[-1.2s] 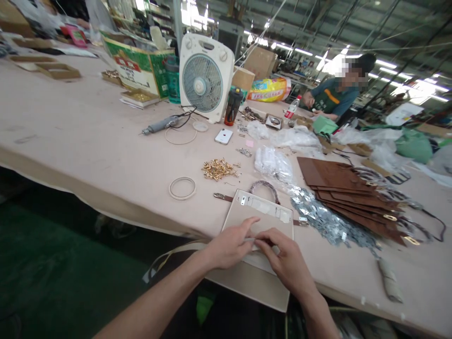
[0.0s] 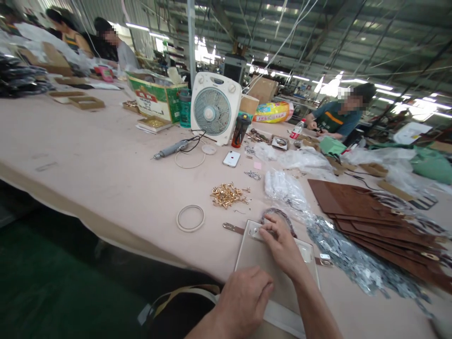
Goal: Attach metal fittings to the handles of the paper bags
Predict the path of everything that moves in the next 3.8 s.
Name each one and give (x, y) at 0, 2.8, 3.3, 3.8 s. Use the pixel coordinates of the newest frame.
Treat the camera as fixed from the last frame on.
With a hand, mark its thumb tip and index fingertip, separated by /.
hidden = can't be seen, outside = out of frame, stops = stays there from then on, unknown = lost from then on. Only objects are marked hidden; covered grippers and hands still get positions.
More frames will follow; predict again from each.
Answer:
brown bag panel with handle and beige backing: (277, 281) (271, 286) (282, 296) (285, 306)
left hand: (269, 287)/(272, 292) (138, 225)/(138, 218) unknown
right hand: (262, 229)/(261, 233) (298, 264)/(291, 258) (311, 263)/(303, 252) (345, 274)/(323, 259)

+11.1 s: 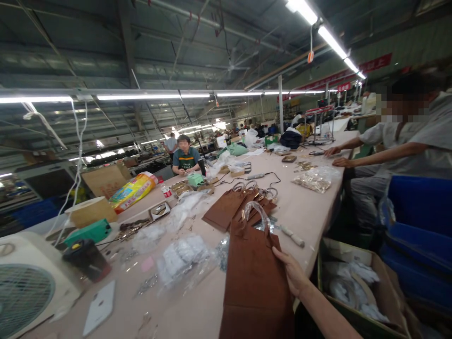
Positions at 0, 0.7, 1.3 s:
brown bag panel with handle and beige backing: (256, 282) (254, 331) outside
left hand: (236, 302)/(236, 294) (197, 304)/(208, 287) (181, 331)/(178, 315)
right hand: (272, 249)/(264, 245) (261, 269)/(254, 262) (247, 266)/(247, 254)

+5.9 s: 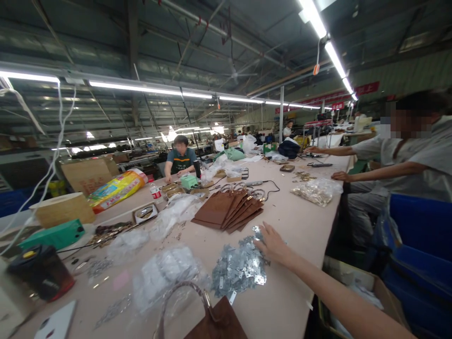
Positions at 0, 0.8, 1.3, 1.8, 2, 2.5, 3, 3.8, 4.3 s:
pile of silver metal plates: (240, 265) (242, 263) (239, 266) (241, 262) (237, 261) (247, 253) (247, 252) (251, 246) (251, 251)
right hand: (256, 242)/(259, 227) (272, 244)/(275, 231) (250, 230)/(258, 222) (254, 280)/(250, 247) (246, 273)/(245, 245) (225, 311)/(216, 303) (215, 299)/(210, 288) (227, 260)/(227, 264) (236, 281)/(231, 273)

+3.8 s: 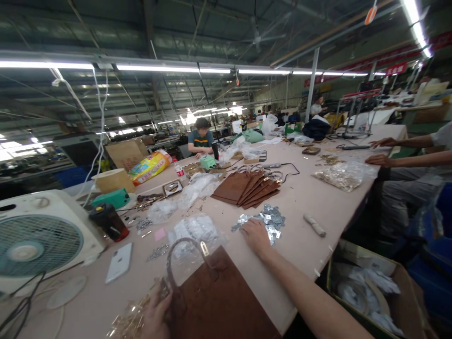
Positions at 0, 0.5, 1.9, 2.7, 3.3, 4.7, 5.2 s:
brown bag panel with handle and beige backing: (220, 301) outside (238, 326) outside outside outside outside
small gold metal fitting: hidden hidden hidden (219, 269) (234, 274) (238, 274) (240, 276)
left hand: (168, 293)/(165, 283) (185, 290)/(185, 277) (139, 307)/(141, 292) (214, 271)/(212, 259) (237, 277)/(236, 270) (240, 276)/(238, 270) (240, 279)/(239, 270)
right hand: (241, 229)/(241, 233) (249, 245)/(244, 238) (245, 279)/(243, 270) (241, 270)/(239, 267) (241, 278)/(239, 276) (245, 278)/(241, 280) (246, 274)/(241, 276)

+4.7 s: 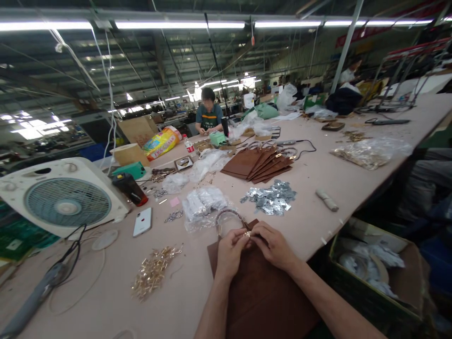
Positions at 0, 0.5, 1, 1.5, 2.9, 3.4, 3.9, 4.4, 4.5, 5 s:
brown bag panel with handle and beige backing: (263, 287) (265, 289) (265, 291) (264, 288) (263, 311) (255, 296) (258, 293) (256, 301) (254, 296) (249, 285)
left hand: (249, 236)/(247, 232) (249, 238)/(247, 232) (251, 241)/(252, 235) (248, 238)/(247, 232) (232, 247)/(232, 243) unknown
right hand: (254, 237)/(250, 239) (254, 234)/(250, 236) (256, 232)/(255, 239) (258, 227)/(254, 237) (252, 231)/(250, 228) (253, 234)/(254, 235) (254, 234)/(252, 234) (251, 238)/(249, 235) stops

